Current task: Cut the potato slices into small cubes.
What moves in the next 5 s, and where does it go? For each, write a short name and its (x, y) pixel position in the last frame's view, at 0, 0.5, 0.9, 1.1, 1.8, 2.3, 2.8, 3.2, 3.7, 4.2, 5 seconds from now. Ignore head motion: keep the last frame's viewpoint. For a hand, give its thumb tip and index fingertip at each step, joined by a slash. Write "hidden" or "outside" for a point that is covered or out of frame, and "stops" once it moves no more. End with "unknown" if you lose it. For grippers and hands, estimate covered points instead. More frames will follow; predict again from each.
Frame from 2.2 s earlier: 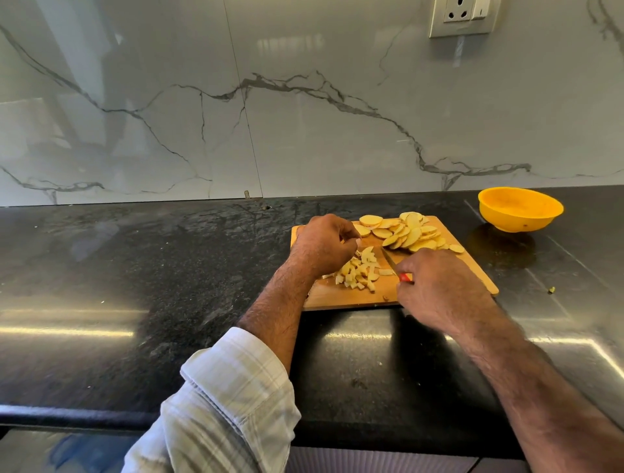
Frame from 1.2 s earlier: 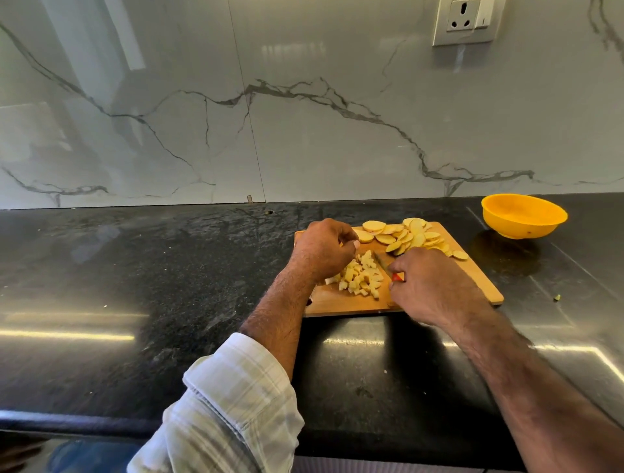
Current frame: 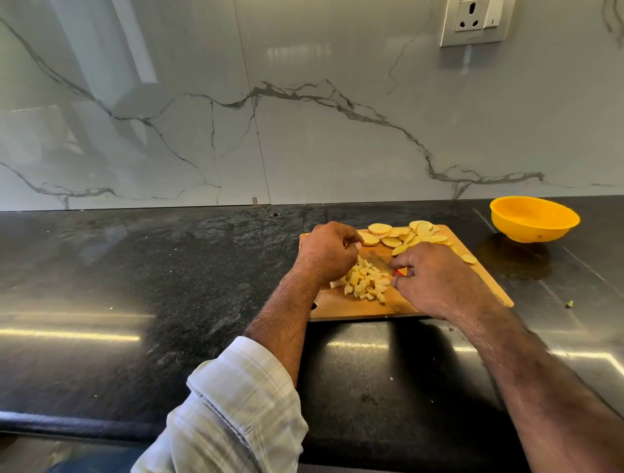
knife with red handle: (392, 270) (398, 272) (397, 268) (393, 274) (420, 294) (409, 288) (423, 265) (415, 271) (406, 272) (390, 269) (396, 268)
large oval potato slice: (369, 238) (369, 238) (369, 238) (369, 238) (369, 238) (369, 238) (369, 238) (374, 239) (370, 226) (355, 221) (361, 227)
left hand: (356, 242)/(363, 239) (351, 242)/(356, 234) (350, 243)/(356, 235) (350, 242)/(356, 234) (337, 233)/(346, 222) (353, 239)/(363, 229) (372, 238)/(368, 221) (377, 245)/(369, 228) (356, 224)/(369, 206) (340, 216)/(345, 205) (342, 221)/(350, 217)
right hand: (391, 275)/(388, 259) (394, 277)/(391, 258) (398, 269)/(395, 254) (391, 277)/(387, 261) (438, 290)/(427, 285) (423, 283)/(415, 274) (436, 267)/(437, 261) (422, 278)/(422, 269) (413, 279)/(413, 267) (396, 272)/(399, 267) (403, 272)/(407, 266)

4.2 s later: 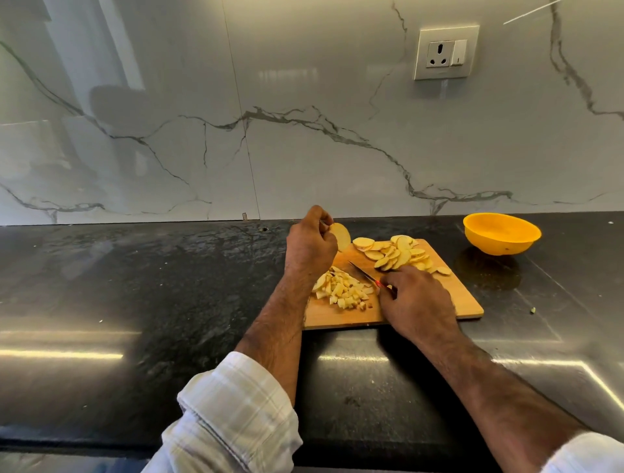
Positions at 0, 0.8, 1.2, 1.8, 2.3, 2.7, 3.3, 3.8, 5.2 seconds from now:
knife with red handle: (372, 280) (378, 279) (373, 279) (397, 279) (392, 286) (387, 293) (376, 281) (380, 289) (368, 284)
large oval potato slice: (339, 235) (345, 241) (340, 242) (370, 271) (368, 277) stops
left hand: (325, 231)/(330, 220) (328, 236)/(335, 231) (330, 238)/(332, 231) (364, 263)/(367, 253) (375, 283)/(363, 276) (372, 283)/(365, 277) (372, 282)/(365, 278) (368, 280)/(362, 275) (362, 284)/(358, 282)
right hand: (377, 283)/(381, 278) (384, 283)/(388, 277) (371, 287)/(375, 278) (407, 286)/(408, 291) (395, 296)/(396, 288) (385, 306)/(386, 289) (375, 306)/(380, 287) (376, 307)/(382, 299) (368, 315)/(372, 297)

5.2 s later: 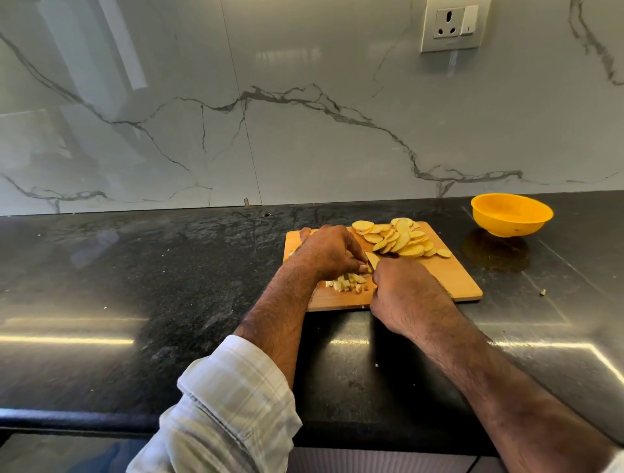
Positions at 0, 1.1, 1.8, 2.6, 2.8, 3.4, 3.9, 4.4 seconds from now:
knife with red handle: (371, 268) (368, 270) (397, 275) (411, 280) (412, 280) (398, 282) (392, 273) (404, 284)
large oval potato slice: (371, 260) (369, 261) (371, 262) (376, 260) (378, 262) (380, 268) stops
left hand: (365, 268)/(362, 266) (360, 264)/(357, 263) (368, 259)/(356, 261) (384, 264)/(373, 244) (381, 269)/(375, 248) (380, 272)/(378, 259) stops
right hand: (371, 299)/(375, 281) (364, 296)/(371, 278) (398, 288)/(397, 278) (413, 292)/(409, 277) (414, 292)/(411, 277) (396, 297)/(398, 281) (391, 305)/(394, 288) (400, 301)/(401, 289)

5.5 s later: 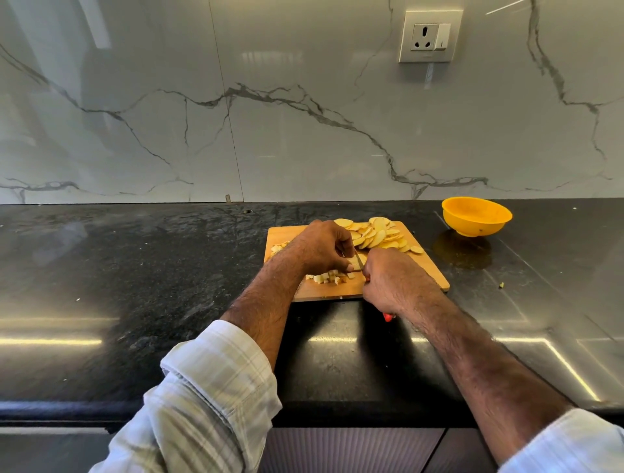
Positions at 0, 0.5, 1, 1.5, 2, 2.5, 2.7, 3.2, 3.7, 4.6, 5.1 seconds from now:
knife with red handle: (363, 268) (362, 276) (355, 265) (362, 270) (354, 268) (352, 267) (348, 268) (377, 268) (351, 270) (350, 264) (357, 254)
large oval potato slice: (357, 260) (359, 261) (357, 259) (356, 259) (354, 258) (353, 257) (352, 258) (356, 259) (337, 260) hidden hidden
pile of diced potato: (329, 277) (329, 277) (329, 277) (329, 277) (329, 277) (329, 277) (329, 277) (329, 277) (324, 267) (316, 258) (313, 262)
left hand: (351, 267)/(351, 255) (350, 267)/(348, 254) (347, 267)/(347, 256) (341, 261)/(346, 253) (338, 262)/(341, 253) (334, 257)/(340, 250) (339, 263)/(339, 253) (339, 240)/(335, 239) (336, 233)/(329, 235) (316, 222)/(315, 224) (306, 223)/(309, 222)
right hand: (360, 289)/(364, 273) (356, 296)/(363, 287) (354, 291)/(358, 275) (358, 282)/(363, 286) (353, 292)/(354, 280) (349, 279)/(354, 281) (347, 289)/(353, 278) (374, 276)/(375, 275) (349, 278)/(354, 278) (348, 271)/(347, 259) (350, 259)/(350, 249)

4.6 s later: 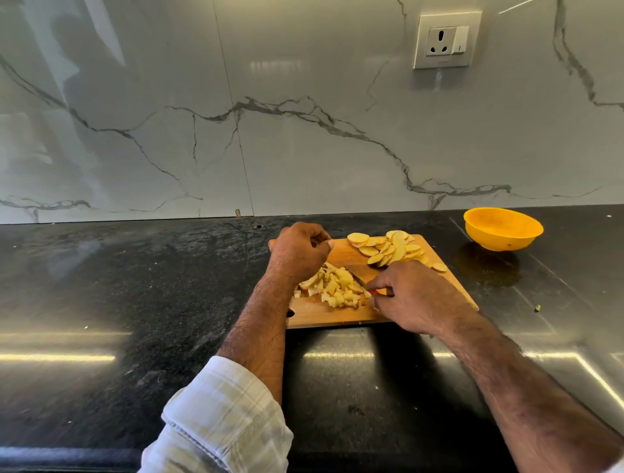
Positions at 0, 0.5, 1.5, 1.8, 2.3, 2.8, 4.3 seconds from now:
knife with red handle: (369, 287) (376, 275) (385, 292) (400, 309) (411, 317) (381, 288) (338, 298)
wooden cutting board: (376, 279) (375, 279) (380, 298) stops
pile of diced potato: (333, 286) (332, 296) (332, 296) (329, 310) (336, 314) (322, 305) (310, 300)
left hand: (331, 240)/(329, 242) (320, 241)/(323, 240) (331, 245)/(333, 236) (326, 238)/(328, 248) (330, 249)/(328, 259) (327, 247)/(326, 257) (303, 232)/(299, 244)
right hand: (367, 295)/(365, 281) (368, 282)/(368, 269) (388, 295)/(391, 287) (415, 312)/(404, 304) (427, 319)/(416, 312) (393, 289)/(383, 279) (326, 332)/(335, 318)

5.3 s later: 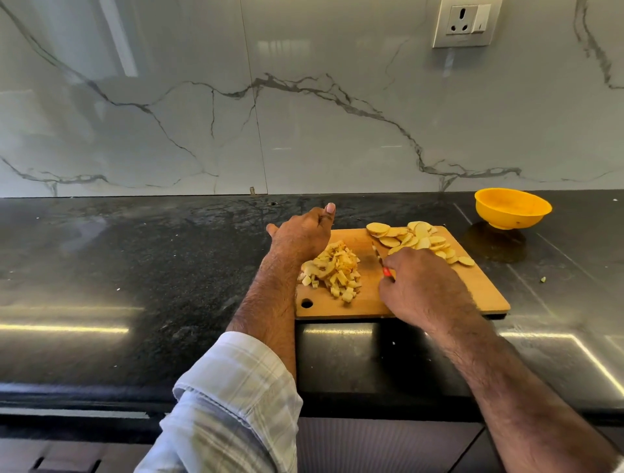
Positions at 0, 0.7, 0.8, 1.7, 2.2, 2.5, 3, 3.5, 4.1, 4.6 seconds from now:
knife with red handle: (383, 266) (405, 266) (406, 268) (402, 270) (402, 270) (406, 279) (404, 278) (405, 281) (395, 271) (385, 266)
round potato slice: (377, 227) (377, 227) (379, 228) (378, 231) (372, 216) (368, 256) (374, 271) stops
left hand: (332, 203)/(322, 212) (367, 232)/(368, 217) (369, 232)/(376, 214) (378, 240)/(379, 222) (370, 224)/(377, 204) (367, 251)/(372, 238) (373, 261)/(370, 251) (375, 268)/(375, 264) (370, 272)/(373, 267) (367, 272)/(374, 268)
right hand: (379, 274)/(382, 263) (401, 274)/(403, 256) (402, 274)/(404, 256) (404, 275)/(404, 258) (403, 275)/(404, 261) (404, 285)/(406, 272) (408, 291)/(412, 273) (405, 293)/(406, 280) (388, 291)/(394, 284) (379, 297)/(385, 285)

